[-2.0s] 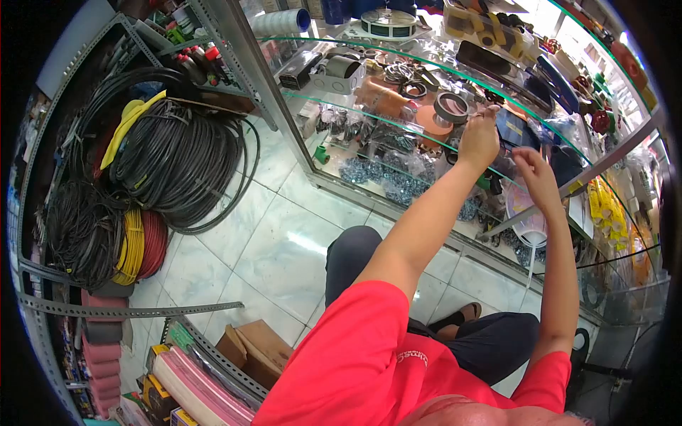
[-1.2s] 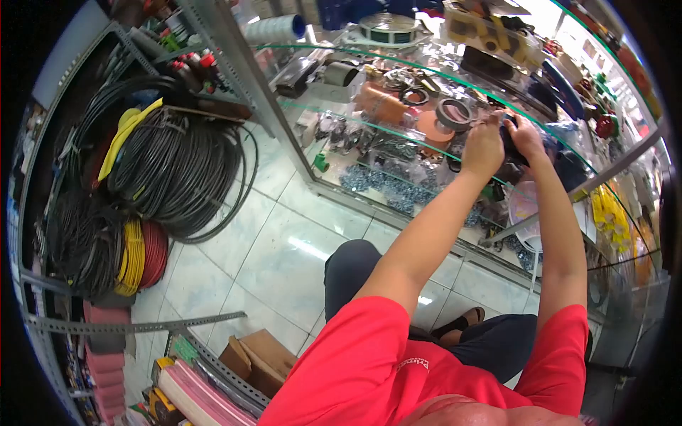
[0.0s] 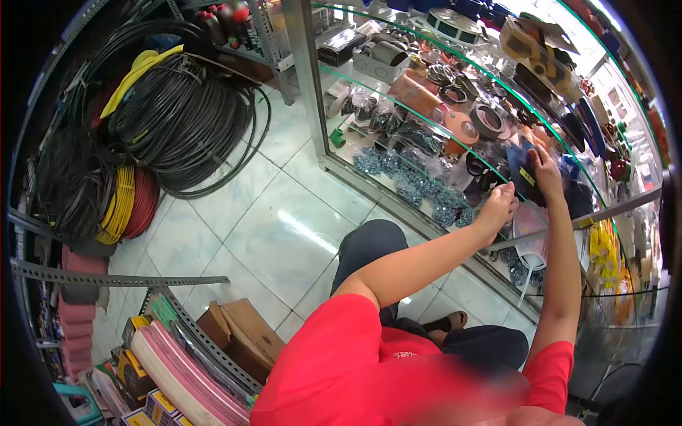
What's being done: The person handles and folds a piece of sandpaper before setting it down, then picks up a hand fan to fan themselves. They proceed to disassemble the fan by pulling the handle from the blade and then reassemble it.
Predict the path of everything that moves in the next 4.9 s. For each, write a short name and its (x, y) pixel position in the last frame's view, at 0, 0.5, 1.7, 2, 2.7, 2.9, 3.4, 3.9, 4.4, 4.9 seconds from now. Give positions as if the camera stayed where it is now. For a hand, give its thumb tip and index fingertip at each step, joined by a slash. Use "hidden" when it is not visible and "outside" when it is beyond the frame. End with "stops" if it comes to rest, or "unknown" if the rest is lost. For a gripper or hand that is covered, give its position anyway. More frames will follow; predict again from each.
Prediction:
dark blue sandpaper sheets with yellow label: (523, 173) (519, 179) (525, 173) (528, 167) (542, 173) (538, 161) (530, 162) (523, 160) (522, 158) (537, 166)
left hand: (511, 182)/(510, 187) (510, 180)/(519, 187) (513, 161)/(514, 154) (520, 161)/(520, 153) (527, 171)/(521, 165) (524, 160)/(519, 154) (517, 153)/(513, 148) (519, 151)/(508, 122) (512, 150)/(508, 135) (506, 137)/(495, 131)
right hand: (531, 151)/(538, 144) (527, 157)/(534, 152) (541, 194)/(537, 184) (541, 186)/(540, 175) (549, 188)/(552, 185) (542, 179)/(545, 180) (539, 175)/(540, 173) (530, 168)/(542, 164) (532, 170)/(535, 165) (550, 172)/(549, 173)

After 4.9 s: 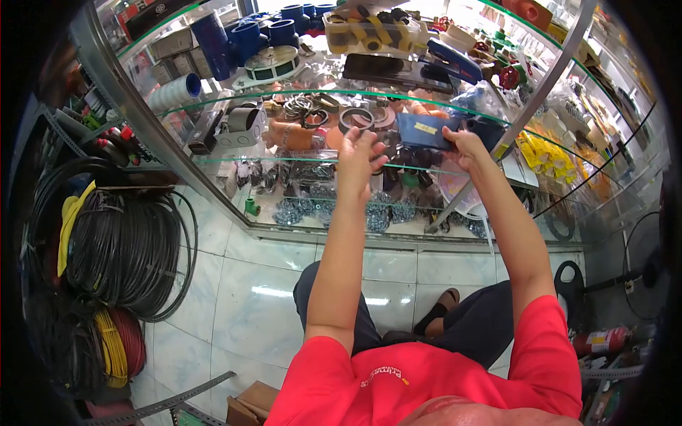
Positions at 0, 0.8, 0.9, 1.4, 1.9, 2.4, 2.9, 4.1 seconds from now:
dark blue sandpaper sheets with yellow label: (426, 131) (417, 116) stops
pink and white plastic hand fan: (460, 189) (460, 189) (460, 189) (460, 189) (470, 181) (454, 162) (455, 161) (527, 207)
green plastic pipe elbow fitting: (252, 207) (252, 207) (252, 207) (252, 207) (252, 207) hidden hidden (389, 162)
left hand: (368, 131)/(361, 130) (373, 150)/(372, 147) (392, 172)/(391, 169) (407, 200)/(400, 191) (269, 226)/(263, 225) (253, 204)/(250, 204) (252, 206)/(250, 205) (380, 163)/(379, 159)
right hand: (442, 127)/(443, 128) (437, 157)/(423, 148) (445, 214)/(431, 207) (483, 224)/(493, 216) (483, 223)/(487, 228) (479, 227)/(483, 232) (478, 227)/(481, 233) (492, 225)/(492, 231)

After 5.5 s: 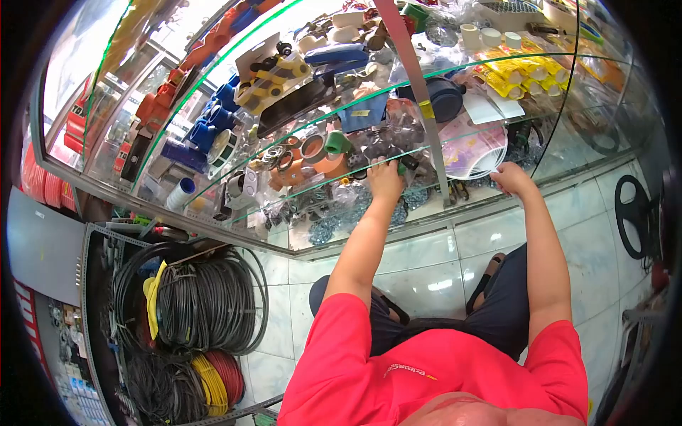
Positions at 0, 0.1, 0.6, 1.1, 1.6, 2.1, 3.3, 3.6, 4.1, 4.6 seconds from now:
pink and white plastic hand fan: (472, 148) (472, 148) (464, 147) (463, 147) (463, 147) (465, 145) (443, 254) (431, 293) (631, 262) (479, 319)
green plastic pipe fitting: (403, 169) (403, 169) (403, 169) (408, 177) (335, 152) (358, 133) stops
left hand: (400, 177)/(395, 163) (400, 178)/(396, 165) (415, 193)/(404, 173) (413, 186)/(400, 179) (337, 162)/(319, 154) (360, 147)/(345, 125) (343, 225)/(334, 215) (330, 223)/(328, 218) (323, 228)/(319, 222) (314, 225)/(321, 217)
right hand: (492, 175)/(498, 183) (493, 175)/(498, 183) (482, 176)/(489, 180) (484, 176)/(490, 181) (483, 176)/(488, 179) (488, 175)/(491, 181) (493, 237)/(500, 235) (471, 244)/(497, 260) (501, 210)/(511, 236) (466, 253)/(492, 272)

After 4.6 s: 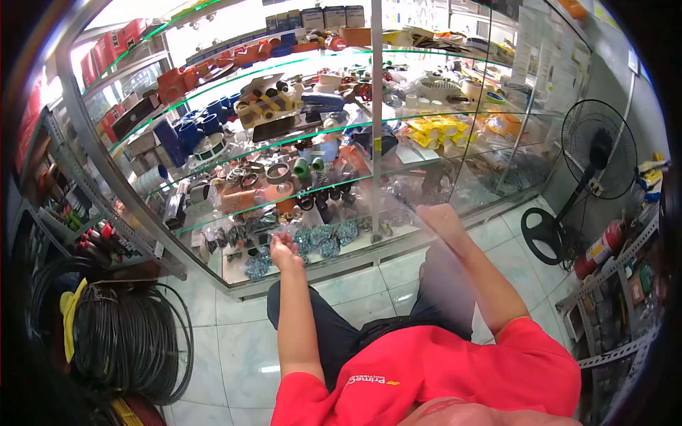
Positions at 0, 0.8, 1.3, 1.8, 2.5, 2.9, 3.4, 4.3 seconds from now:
pink and white plastic hand fan: (437, 261) (508, 178) (412, 234) (579, 208) (376, 245) (368, 239) (370, 251) (372, 275)
left hand: (272, 236)/(276, 232) (245, 242)/(253, 238) (249, 241)/(256, 236) (260, 238)/(261, 232) (265, 234)/(262, 229) (275, 231)/(272, 223) (279, 229)/(278, 221) (464, 261)/(484, 216)
right hand: (418, 209)/(436, 225) (447, 202)/(463, 224) (474, 192)/(482, 215) (496, 187)/(497, 216) (430, 206)/(437, 223) (418, 204)/(420, 223) (406, 246)/(410, 247) (408, 261)/(407, 259)

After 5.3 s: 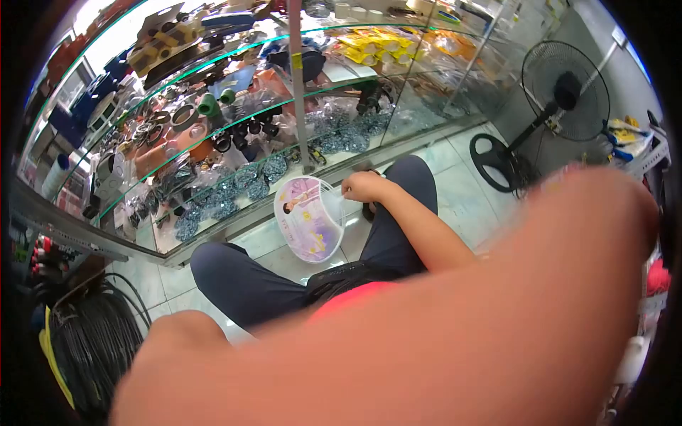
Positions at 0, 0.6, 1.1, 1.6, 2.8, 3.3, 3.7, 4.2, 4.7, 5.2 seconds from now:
pink and white plastic hand fan: (309, 219) (385, 132) (425, 120) (296, 160) (284, 203) (302, 195) (306, 191) (281, 236) (297, 187) (283, 190)
left hand: (327, 279)/(340, 130) (165, 181)/(171, 173) (180, 176)/(189, 169) (238, 159)/(236, 152) (290, 183)/(289, 183) (262, 163)/(263, 162) (262, 160)/(271, 158) (286, 182)/(274, 186) (211, 157)/(223, 150) (205, 158)/(216, 150)
right hand: (347, 200)/(347, 196) (370, 131)/(378, 161) (351, 118)/(368, 146) (339, 149)/(349, 159) (340, 148)/(339, 155) (367, 128)/(361, 128) (345, 143)/(340, 150) (341, 151)/(342, 153) (344, 171)/(349, 171) (340, 165)/(338, 166)

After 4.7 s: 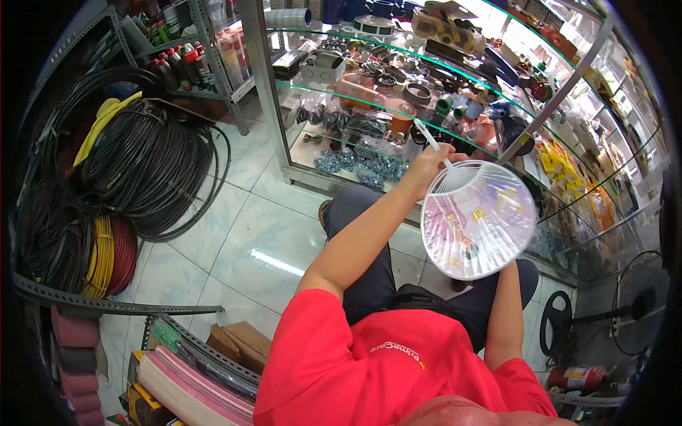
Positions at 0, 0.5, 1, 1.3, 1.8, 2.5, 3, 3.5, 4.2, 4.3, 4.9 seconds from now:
pink and white plastic hand fan: (478, 219) (470, 213) (435, 198) (438, 204) (457, 221) (504, 217) (551, 224) (595, 266) (593, 265) (589, 265) (596, 270)
left hand: (444, 145)/(454, 149) (442, 142)/(451, 144) (460, 178)/(458, 176) (462, 198)/(459, 195) (480, 218)/(478, 215) (489, 265)/(508, 262) (440, 186)/(438, 177) (440, 158)/(437, 143) (450, 141)/(452, 129) (448, 137)/(451, 126) (448, 135)/(443, 118)
right hand: (482, 236)/(484, 239) (485, 229)/(481, 228) (480, 240)/(481, 241) (527, 250)/(533, 247) (505, 282)/(516, 268) (506, 255)/(497, 251) (584, 247)/(574, 248) (564, 208)/(554, 229) (566, 215)/(558, 231) (563, 215)/(555, 231) (571, 218)/(558, 231)

